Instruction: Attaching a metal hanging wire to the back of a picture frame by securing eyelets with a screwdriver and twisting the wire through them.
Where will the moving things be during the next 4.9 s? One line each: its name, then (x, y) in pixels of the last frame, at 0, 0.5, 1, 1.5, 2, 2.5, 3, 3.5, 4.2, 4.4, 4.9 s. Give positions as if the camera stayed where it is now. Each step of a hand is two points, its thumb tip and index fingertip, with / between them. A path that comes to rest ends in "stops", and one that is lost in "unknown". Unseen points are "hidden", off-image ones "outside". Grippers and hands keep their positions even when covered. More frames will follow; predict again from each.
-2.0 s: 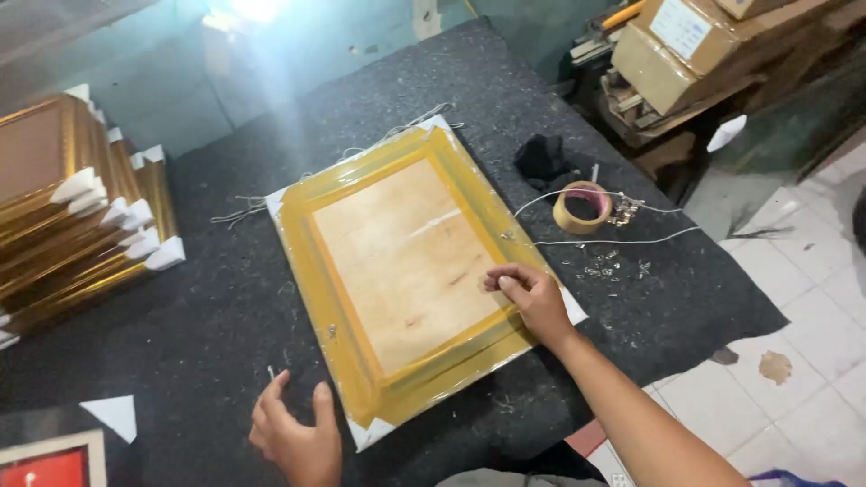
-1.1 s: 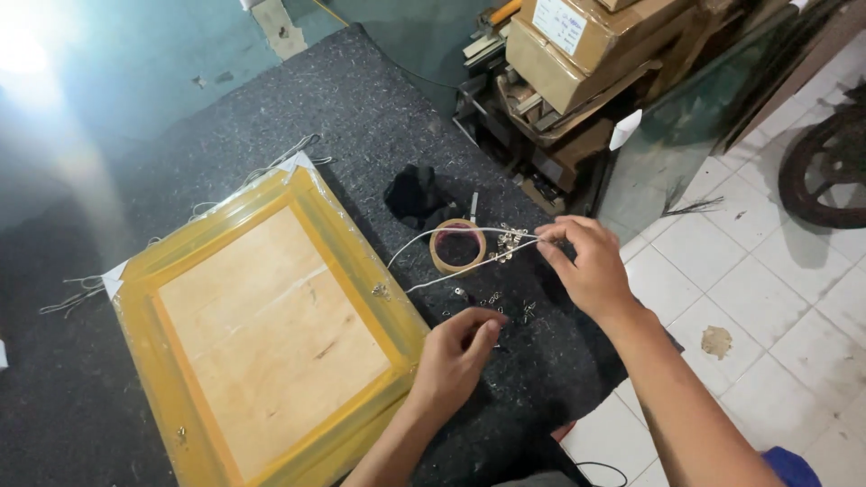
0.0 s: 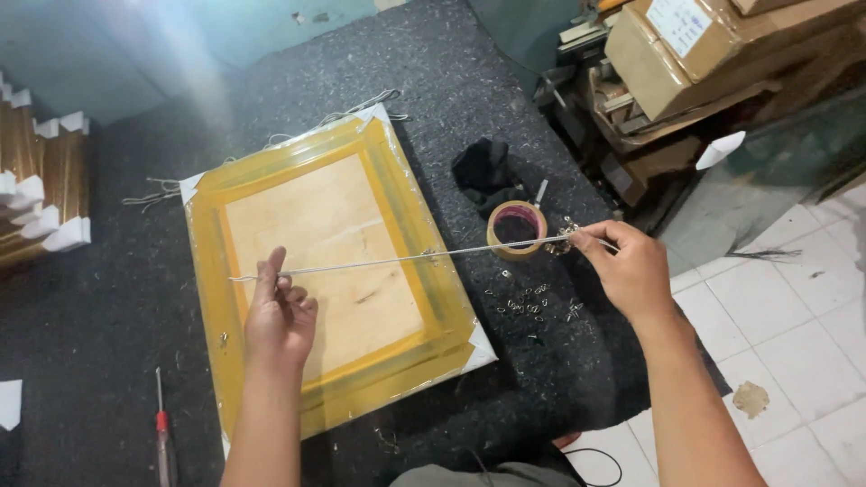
thin silver hanging wire: (413, 257) (355, 289) (262, 311) (262, 313) (268, 312) (256, 318) (245, 323) (257, 319) stops
left hand: (261, 263)/(278, 252) (304, 316)/(304, 317) (285, 339)/(296, 352) (270, 356)/(279, 356) (258, 343)/(251, 335) (277, 358)/(269, 347) (259, 360)/(262, 342) (263, 356)/(268, 362) (265, 360)/(268, 371) (264, 353)/(270, 373) (241, 336)/(268, 375)
right hand: (572, 229)/(577, 235) (489, 237)/(487, 245) (300, 329)/(307, 310) (303, 319)/(300, 312) (292, 345)/(297, 334) (283, 346)/(288, 337) (279, 345)/(283, 341) (267, 374)/(269, 365) (278, 372)/(277, 367) (282, 371)/(283, 367) (271, 372)/(276, 370)

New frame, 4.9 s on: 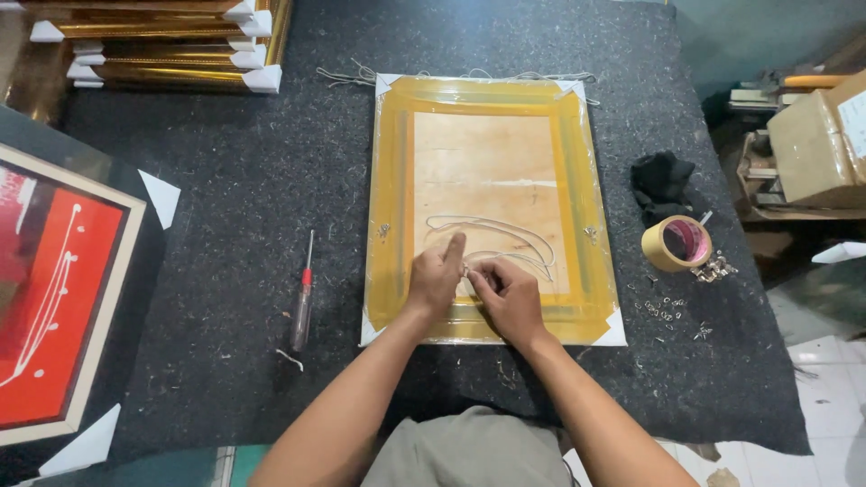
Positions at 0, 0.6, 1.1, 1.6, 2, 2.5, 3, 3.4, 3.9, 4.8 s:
left hand: (461, 233)/(460, 276) (472, 255)/(461, 272) (467, 257)/(466, 274) (469, 263)/(465, 276) (375, 225)/(372, 222) (383, 234)/(377, 232) (382, 232)/(378, 229) (381, 231)/(377, 230) (380, 233)/(377, 232) (379, 228)/(379, 217)
right hand: (469, 274)/(472, 275) (471, 275)/(472, 272) (467, 277)/(469, 273) (470, 276)/(471, 276) (467, 272)/(471, 274) (409, 231)/(414, 228) (396, 219)/(401, 222) (393, 237)/(399, 237) (387, 234)/(397, 234) (394, 231)/(396, 224)

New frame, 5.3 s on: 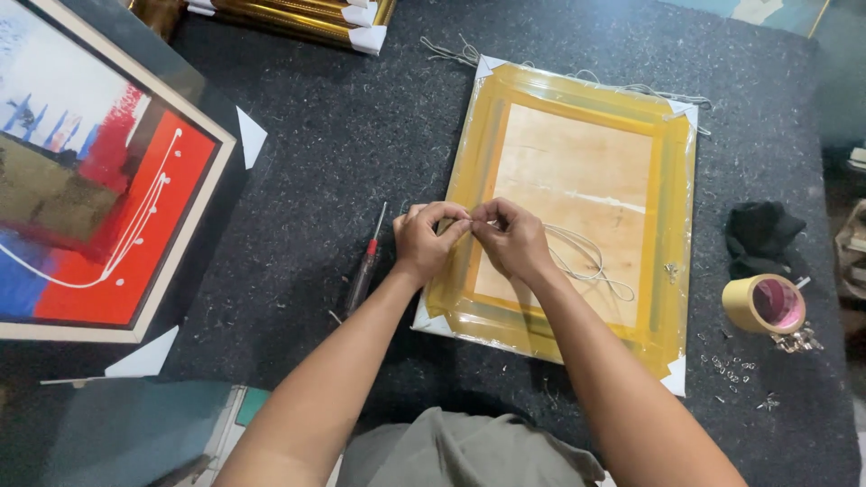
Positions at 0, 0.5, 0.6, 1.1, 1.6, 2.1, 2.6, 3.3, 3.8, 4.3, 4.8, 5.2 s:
left hand: (469, 223)/(466, 220) (461, 213)/(448, 227) (458, 214)/(448, 224) (457, 215)/(445, 226) (449, 220)/(451, 213) (452, 222)/(458, 216) (456, 223)/(460, 218) (459, 219)/(458, 215) (455, 213)/(450, 214) (458, 216)/(452, 216) (451, 213)/(443, 211) (472, 222)/(456, 218)
right hand: (471, 228)/(473, 218) (463, 226)/(463, 215) (464, 226)/(465, 219) (464, 228)/(467, 227) (471, 225)/(477, 228) (472, 225)/(474, 227) (468, 225)/(474, 226) (467, 224)/(473, 223) (471, 242)/(473, 233) (482, 235)/(474, 226) (492, 213)/(484, 206) (482, 216)/(485, 212)

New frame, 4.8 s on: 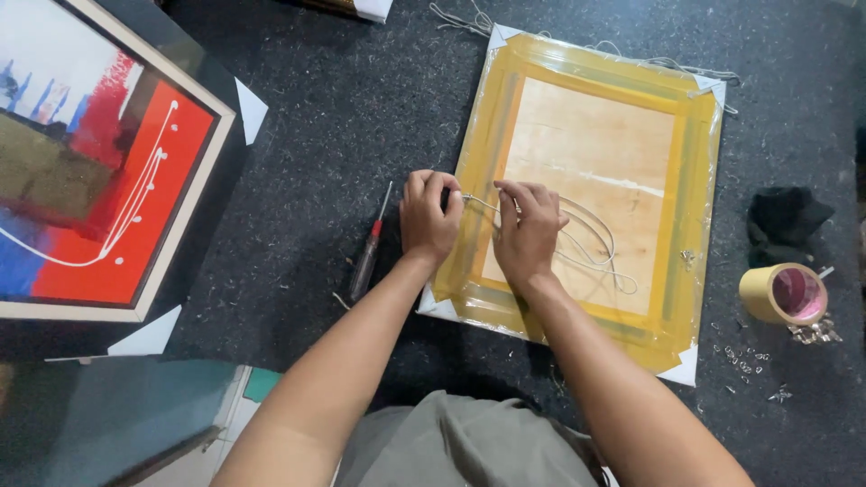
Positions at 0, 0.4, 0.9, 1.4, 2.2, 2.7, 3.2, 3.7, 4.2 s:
left hand: (460, 193)/(452, 192) (482, 204)/(465, 199) (483, 201)/(464, 198) (480, 195)/(472, 194) (463, 190)/(456, 195) (475, 208)/(460, 198) (467, 207)/(457, 201) (461, 206)/(460, 203) (470, 198)/(465, 196)
right hand: (504, 194)/(496, 187) (493, 197)/(496, 194) (496, 187)/(497, 180) (479, 199)/(489, 193) (489, 189)/(493, 193) (489, 199)/(492, 199) (482, 205)/(484, 204) (477, 205)/(478, 204) (476, 203)/(477, 200)

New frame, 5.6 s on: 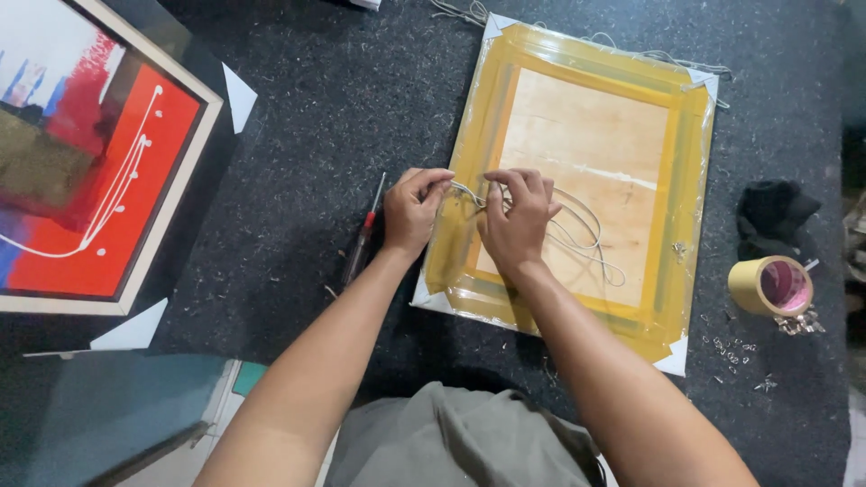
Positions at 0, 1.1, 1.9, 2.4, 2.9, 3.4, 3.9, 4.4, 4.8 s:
thin silver hanging wire: (566, 227) (503, 208) (495, 208) (531, 219) (498, 209) (553, 193) (640, 226) (580, 242) (583, 242)
left hand: (448, 184)/(452, 175) (464, 181)/(461, 167) (460, 180)/(454, 169) (463, 181)/(459, 171) (459, 200)/(466, 171) (465, 186)/(439, 160) (465, 185)/(440, 163) (469, 187)/(434, 154) (465, 184)/(433, 151)
right hand: (493, 186)/(485, 180) (512, 202)/(512, 195) (508, 184)/(516, 182) (458, 208)/(449, 165) (495, 174)/(503, 133) (594, 192)/(632, 149) (815, 231)/outside (680, 257)/(724, 220) (475, 206)/(489, 191)

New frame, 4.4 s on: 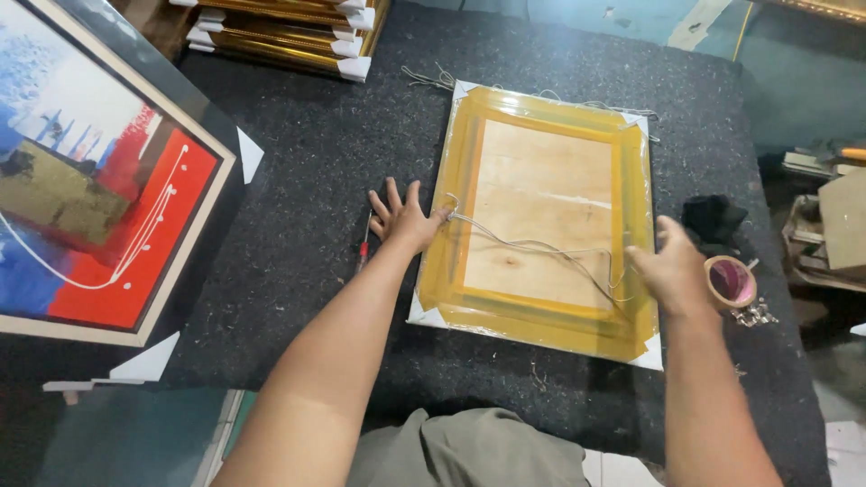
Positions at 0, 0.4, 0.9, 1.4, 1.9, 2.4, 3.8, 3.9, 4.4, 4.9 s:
thin silver hanging wire: (548, 248) (552, 248) (551, 254) (538, 260) (499, 262) (498, 272) (514, 236) (513, 242) (548, 259) (548, 258)
right hand: (630, 249)/(662, 217) (455, 224)/(467, 212) (489, 214)/(494, 226) (474, 209)/(488, 218) (453, 209)/(449, 204) (447, 219)/(448, 211) (521, 237)/(519, 239) (509, 217)/(511, 208) (451, 216)/(447, 211) (457, 209)/(452, 205)

